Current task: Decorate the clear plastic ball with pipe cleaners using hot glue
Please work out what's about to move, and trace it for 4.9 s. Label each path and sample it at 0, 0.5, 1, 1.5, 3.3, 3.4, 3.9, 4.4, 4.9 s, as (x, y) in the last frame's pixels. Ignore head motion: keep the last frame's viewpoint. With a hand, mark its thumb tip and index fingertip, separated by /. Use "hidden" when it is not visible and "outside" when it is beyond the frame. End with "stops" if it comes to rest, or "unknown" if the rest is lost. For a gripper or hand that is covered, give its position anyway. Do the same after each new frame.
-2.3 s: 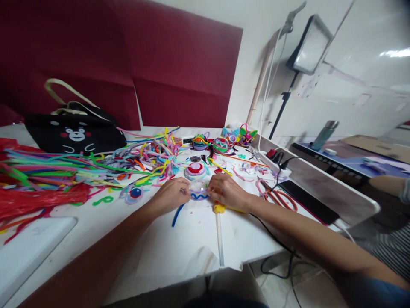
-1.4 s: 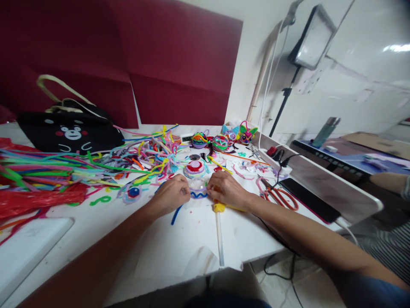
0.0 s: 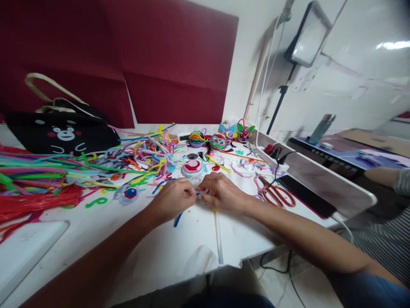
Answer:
blue zigzag pipe cleaner: (197, 195) (198, 193) (200, 183) (200, 181) (208, 193) (214, 197) (215, 195) stops
orange-handled scissors: (272, 192) (272, 192) (272, 192) (270, 190) (299, 210) (296, 218) (257, 226) (248, 222) (245, 218)
left hand: (190, 196)/(193, 200) (192, 196)/(194, 199) (194, 188)/(192, 190) (194, 187)/(190, 185) (202, 197)/(199, 198) (206, 201)/(203, 202) (208, 199)/(205, 200) (207, 196)/(203, 198) (207, 198)/(205, 201)
right hand: (200, 197)/(197, 194) (205, 193)/(202, 195) (230, 180)/(228, 181) (274, 191)/(271, 192) (294, 213)/(287, 201) (289, 226)/(281, 214) (251, 239)/(246, 232) (239, 232)/(240, 226) (234, 227)/(240, 222)

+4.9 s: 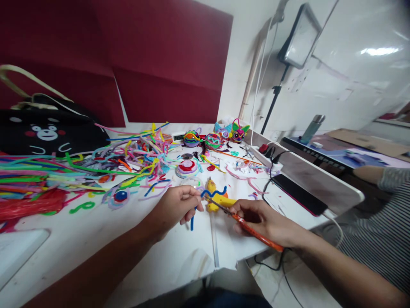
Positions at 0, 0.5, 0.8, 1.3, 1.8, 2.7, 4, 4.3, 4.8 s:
blue zigzag pipe cleaner: (211, 194) (211, 195) (211, 194) (210, 195) (211, 196) (211, 196) hidden (192, 190) (190, 184)
orange-handled scissors: (242, 222) (237, 220) (235, 219) (234, 220) (233, 221) (232, 221) (240, 201) (242, 202) (260, 210)
left hand: (203, 200)/(200, 203) (205, 200)/(204, 210) (206, 200)/(203, 209) (206, 202)/(203, 210) (207, 205)/(204, 212) (205, 204)/(200, 214) unknown
right hand: (230, 230)/(236, 224) (227, 228)/(227, 219) (229, 226)/(227, 217) (231, 225)/(228, 221) (227, 227)/(224, 218) (225, 226)/(222, 217) (228, 208)/(231, 215) (226, 209)/(233, 220) (254, 220)/(246, 208)

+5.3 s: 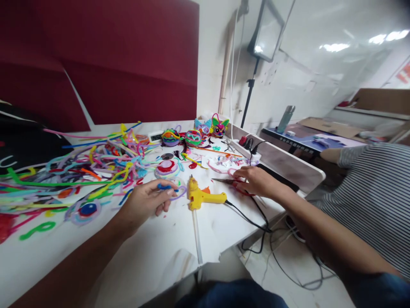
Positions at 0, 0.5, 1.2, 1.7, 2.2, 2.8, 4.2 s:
blue zigzag pipe cleaner: (165, 187) (169, 190) (175, 191) (177, 190) (174, 186) (177, 179) (180, 187)
clear plastic ball: (176, 187) (176, 187) (176, 187) (176, 187) (176, 187) (176, 187) (168, 184)
left hand: (175, 191)/(175, 189) (178, 194)/(179, 192) (172, 184)/(171, 190) (172, 185)/(175, 183) (171, 187)/(172, 190) (157, 185)/(154, 172) (171, 195)/(163, 174)
right hand: (238, 183)/(232, 179) (182, 197)/(182, 196) (181, 196)/(187, 197) (186, 193)/(189, 197) (179, 196)/(181, 188) (182, 177)/(189, 181) (189, 181)/(189, 183)

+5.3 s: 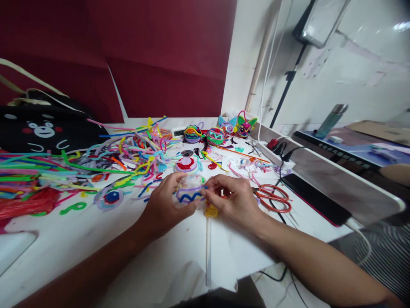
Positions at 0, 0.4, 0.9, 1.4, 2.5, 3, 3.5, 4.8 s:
blue zigzag pipe cleaner: (190, 197) (190, 195) (191, 197) (192, 193) (194, 192) (193, 197) (194, 199) (198, 190)
clear plastic ball: (189, 190) (189, 189) (188, 190) (184, 185) (181, 182) stops
left hand: (194, 200)/(188, 178) (196, 199)/(187, 179) (197, 200)/(188, 179) (187, 194)/(181, 175) (197, 195)/(195, 195) (197, 196)/(196, 205) (196, 196)/(195, 206) (192, 188)/(196, 198)
right hand: (204, 192)/(205, 191) (204, 194)/(204, 185) (205, 190)/(205, 191) (207, 184)/(209, 191) (206, 187)/(208, 192) (203, 192)/(206, 200) (201, 197)/(205, 205) (202, 190)/(210, 197)

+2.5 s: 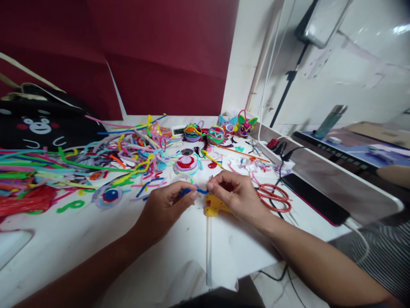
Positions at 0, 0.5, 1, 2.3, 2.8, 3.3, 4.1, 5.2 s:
left hand: (198, 194)/(196, 194) (198, 195)/(197, 204) (197, 195)/(196, 205) (194, 186)/(197, 197) (190, 183)/(203, 197) (191, 184)/(201, 199) (191, 182)/(200, 197) (191, 185)/(191, 199)
right hand: (208, 186)/(209, 191) (204, 191)/(208, 199) (202, 196)/(206, 204) (204, 189)/(211, 196) (204, 189)/(211, 195) (203, 191)/(211, 197) (203, 191)/(210, 196) (212, 192)/(201, 187)

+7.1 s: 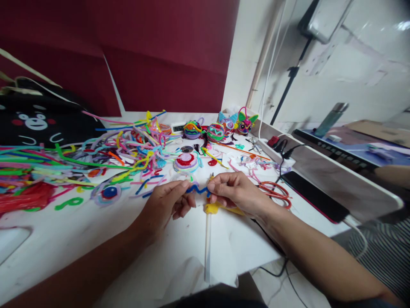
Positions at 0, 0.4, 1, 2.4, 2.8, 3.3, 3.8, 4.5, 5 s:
blue zigzag pipe cleaner: (198, 189) (197, 189) (198, 191) (201, 199) (202, 197) (200, 189) (199, 192) (201, 195) (202, 197)
left hand: (192, 182)/(192, 196) (187, 178)/(191, 191) (197, 188)/(197, 199) (197, 195)/(197, 207) (200, 195)/(202, 193) (198, 192)/(200, 187) (201, 196)/(200, 190) (198, 194)/(197, 206) (199, 196)/(198, 209)
right hand: (205, 186)/(211, 196) (206, 185)/(211, 194) (203, 192)/(208, 195) (198, 205)/(212, 210) (200, 196)/(211, 208) (206, 185)/(210, 195) (202, 194)/(206, 195) (201, 196)/(204, 199) (205, 197)/(204, 201)

